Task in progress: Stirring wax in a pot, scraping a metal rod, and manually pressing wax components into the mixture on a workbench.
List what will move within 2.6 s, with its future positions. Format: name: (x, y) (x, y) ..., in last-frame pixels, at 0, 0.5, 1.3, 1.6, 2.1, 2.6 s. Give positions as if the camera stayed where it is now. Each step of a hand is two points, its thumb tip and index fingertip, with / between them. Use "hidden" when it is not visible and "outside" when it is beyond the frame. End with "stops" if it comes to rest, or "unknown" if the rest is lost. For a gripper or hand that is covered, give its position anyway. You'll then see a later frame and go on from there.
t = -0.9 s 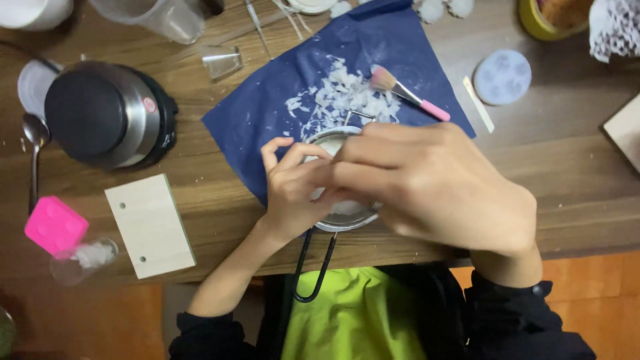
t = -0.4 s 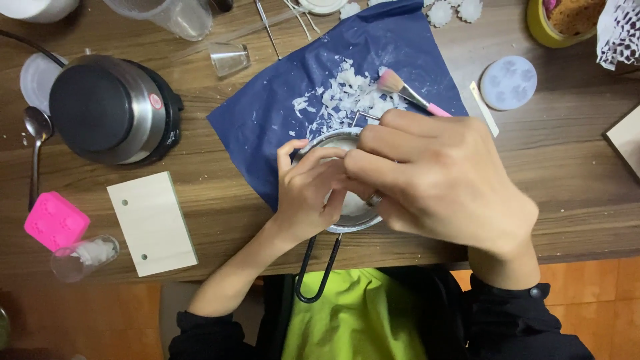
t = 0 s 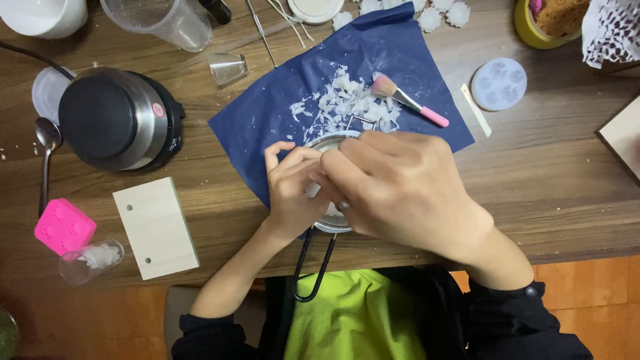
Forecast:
thin dark metal rod: hidden hidden hidden hidden (362, 159) (390, 119)
left hand: (329, 176)/(325, 195) (349, 188)/(337, 177) (342, 177)/(341, 177) (347, 181)/(340, 174) (327, 162)/(340, 162) (305, 159)/(315, 175)
right hand: (354, 159)/(353, 181) (333, 196)/(348, 184) (330, 192)/(356, 176) (329, 186)/(371, 174) (418, 152)/(407, 142) (494, 54)/(472, 69)

